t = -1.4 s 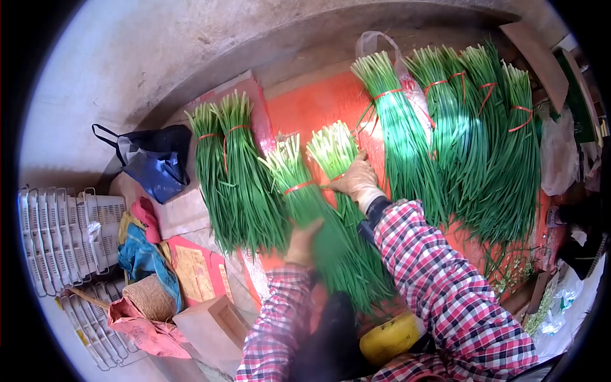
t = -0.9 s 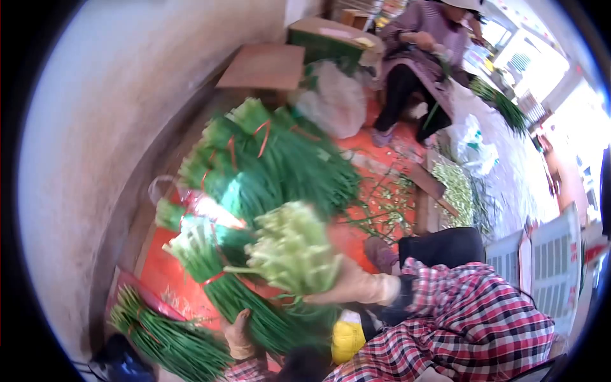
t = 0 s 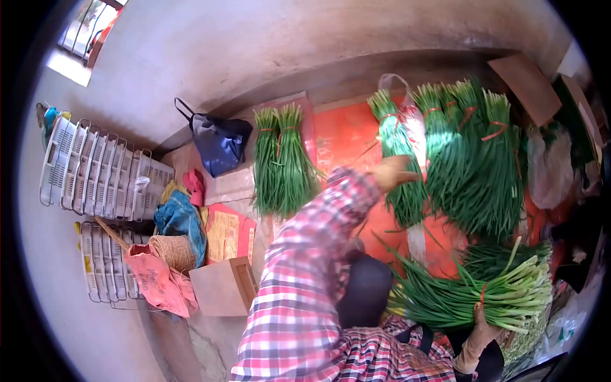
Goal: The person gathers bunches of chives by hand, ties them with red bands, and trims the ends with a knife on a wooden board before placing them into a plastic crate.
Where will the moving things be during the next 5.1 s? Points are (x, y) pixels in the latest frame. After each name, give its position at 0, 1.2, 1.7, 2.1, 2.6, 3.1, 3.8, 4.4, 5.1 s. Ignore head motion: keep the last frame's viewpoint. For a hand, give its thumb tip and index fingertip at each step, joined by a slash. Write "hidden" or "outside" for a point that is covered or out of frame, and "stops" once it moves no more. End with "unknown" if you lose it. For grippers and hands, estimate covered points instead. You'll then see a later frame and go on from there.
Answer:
thick bunch of chives with red band: (468, 299) (443, 280) (515, 361) (510, 369) (519, 359) hidden hidden hidden outside
dark green banded chive bundle: (282, 162) (272, 152) (476, 235) (535, 253) (551, 308) stops
left hand: (417, 179)/(411, 161) (262, 136)/(258, 129) (463, 199)/(462, 154) (539, 235)/(541, 215) (505, 318)/(516, 303) unknown
right hand: (478, 304)/(507, 295) (428, 303)/(478, 277) (523, 367)/(529, 348) (492, 378)/(515, 368) (496, 367)/(520, 365) unknown

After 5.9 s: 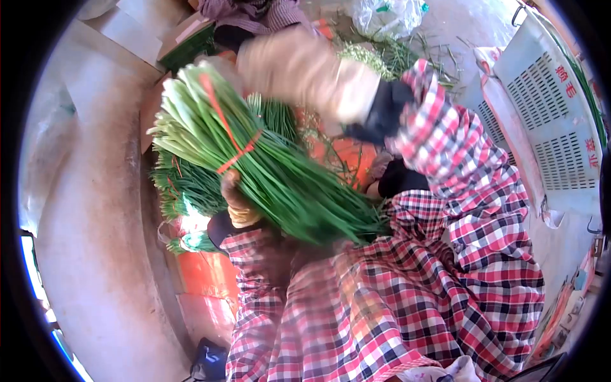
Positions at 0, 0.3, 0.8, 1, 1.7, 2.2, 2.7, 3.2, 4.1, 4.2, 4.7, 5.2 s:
thick bunch of chives with red band: (263, 172) (248, 166) (265, 179) (236, 187) (241, 208) (264, 199) (266, 208) (256, 214) (254, 213) (256, 212) (254, 207) (253, 214)
left hand: (228, 169)/(248, 140) (182, 164)/(193, 144) (180, 182)/(185, 161) (164, 216)/(165, 199) (203, 274)/(201, 257) (234, 285)/(239, 274) (254, 232)/(208, 195) (247, 240)/(195, 217) (293, 263)/(290, 261) (293, 263)/(290, 261) (297, 267)/(294, 257) (295, 270)/(292, 257)
right hand: (247, 73)/(254, 73) (305, 130)/(282, 61) (294, 82)/(272, 59) (336, 58)/(334, 52) (288, 216)/(270, 203) (312, 215)/(306, 209) (316, 225)/(319, 220) (327, 211)/(322, 207) (308, 213)/(303, 201) (306, 216)/(313, 211) (275, 244)/(290, 238) (285, 228)/(290, 235)

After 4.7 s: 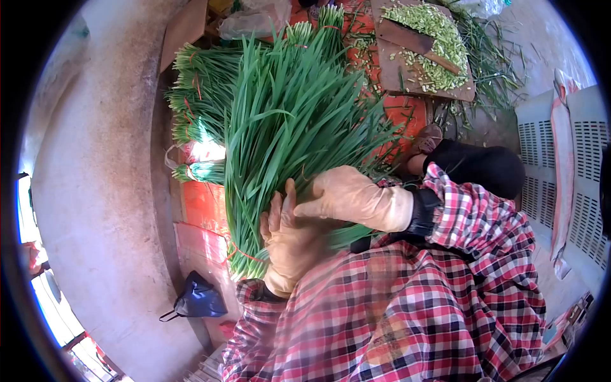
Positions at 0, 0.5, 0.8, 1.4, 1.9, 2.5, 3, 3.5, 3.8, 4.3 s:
thick bunch of chives with red band: (286, 153) (285, 163) (288, 152) (283, 171) (258, 174) (270, 173) (269, 172) (262, 176) (263, 182) (274, 176)
left hand: (320, 234)/(320, 223) (317, 238)/(319, 224) (320, 230)/(318, 220) (273, 221)/(222, 178) (256, 204)/(237, 181) (273, 191)/(245, 168) (277, 200)/(235, 167) (275, 204)/(228, 166) (273, 209)/(231, 171) (263, 210)/(251, 190)
right hand: (305, 207)/(323, 201) (330, 197)/(333, 207) (331, 210)/(317, 182) (331, 186)/(320, 149) (307, 208)/(297, 205) (300, 205)/(308, 193) (294, 225)/(307, 213) (293, 224)/(302, 221) (308, 199)/(317, 193) (475, 78)/(459, 74)

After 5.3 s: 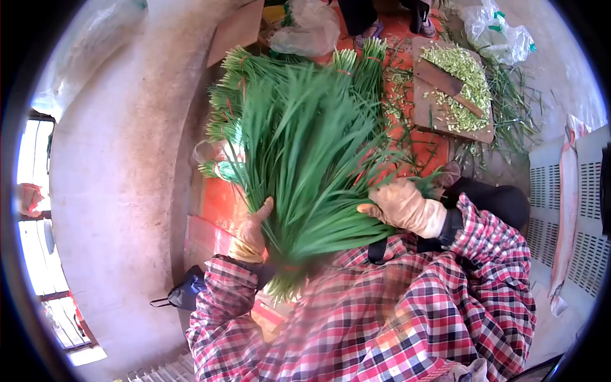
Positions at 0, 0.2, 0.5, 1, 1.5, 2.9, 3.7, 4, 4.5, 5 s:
thick bunch of chives with red band: (305, 186) (305, 174) (301, 185) (314, 159) (315, 181) (331, 193) (336, 201) (336, 197) (309, 196) (299, 191)
left hand: (268, 196)/(282, 191) (280, 196)/(282, 184) (267, 197)/(274, 191) (284, 198)/(286, 188) (282, 199)/(284, 190) (329, 234)/(327, 220) (318, 237)/(323, 212) (329, 222)/(331, 204) (333, 225)/(337, 212) (308, 264)/(309, 254)
right hand: (365, 213)/(380, 197) (343, 200)/(353, 170) (322, 217)/(347, 195) (316, 236)/(308, 181) (369, 232)/(359, 189) (416, 212)/(420, 200) (435, 82)/(436, 70) (381, 140)/(364, 83) (366, 174)/(341, 130) (284, 202)/(278, 137)

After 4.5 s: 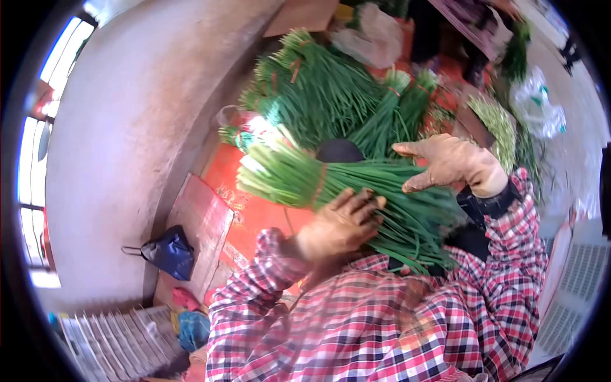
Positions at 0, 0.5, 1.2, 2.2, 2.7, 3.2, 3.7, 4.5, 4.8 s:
thick bunch of chives with red band: (353, 193) (348, 184) (418, 159) (471, 156) (484, 117) (465, 131) (470, 161) (467, 160) (465, 161)
cleaver with wooden handle: (475, 126) (475, 126) (475, 126) (475, 126) (490, 131) (487, 126) (505, 156) (486, 170) (484, 172)
left hand: (363, 228)/(372, 217) (337, 259)/(341, 249) (413, 179)/(401, 113) (487, 176)/(482, 129) (498, 112)/(493, 94) (481, 128)/(472, 113) (484, 170)/(471, 147) (476, 169)/(467, 155) (472, 171)/(466, 159)
right hand: (418, 189)/(405, 142) (333, 190)/(341, 126) (411, 205)/(434, 122) (452, 181)/(475, 128) (509, 151)/(512, 137) (504, 149)/(507, 138) (518, 177)/(519, 183) (509, 195)/(513, 195) (507, 195)/(511, 197)

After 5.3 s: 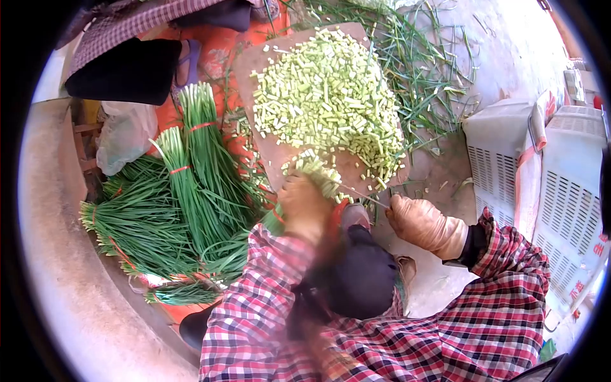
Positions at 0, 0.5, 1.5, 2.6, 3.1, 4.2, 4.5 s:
thick bunch of chives with red band: (313, 191) (322, 197) (288, 270) outside outside outside outside
cleaver with wooden handle: (348, 189) (285, 153) (300, 122) hidden hidden outside outside
left hand: (334, 197)/(299, 173) (341, 199)/(302, 173) (306, 266)/(277, 228) outside outside outside outside
right hand: (389, 213)/(397, 208) (328, 164)/(331, 154) (342, 140)/(341, 133) outside outside unknown

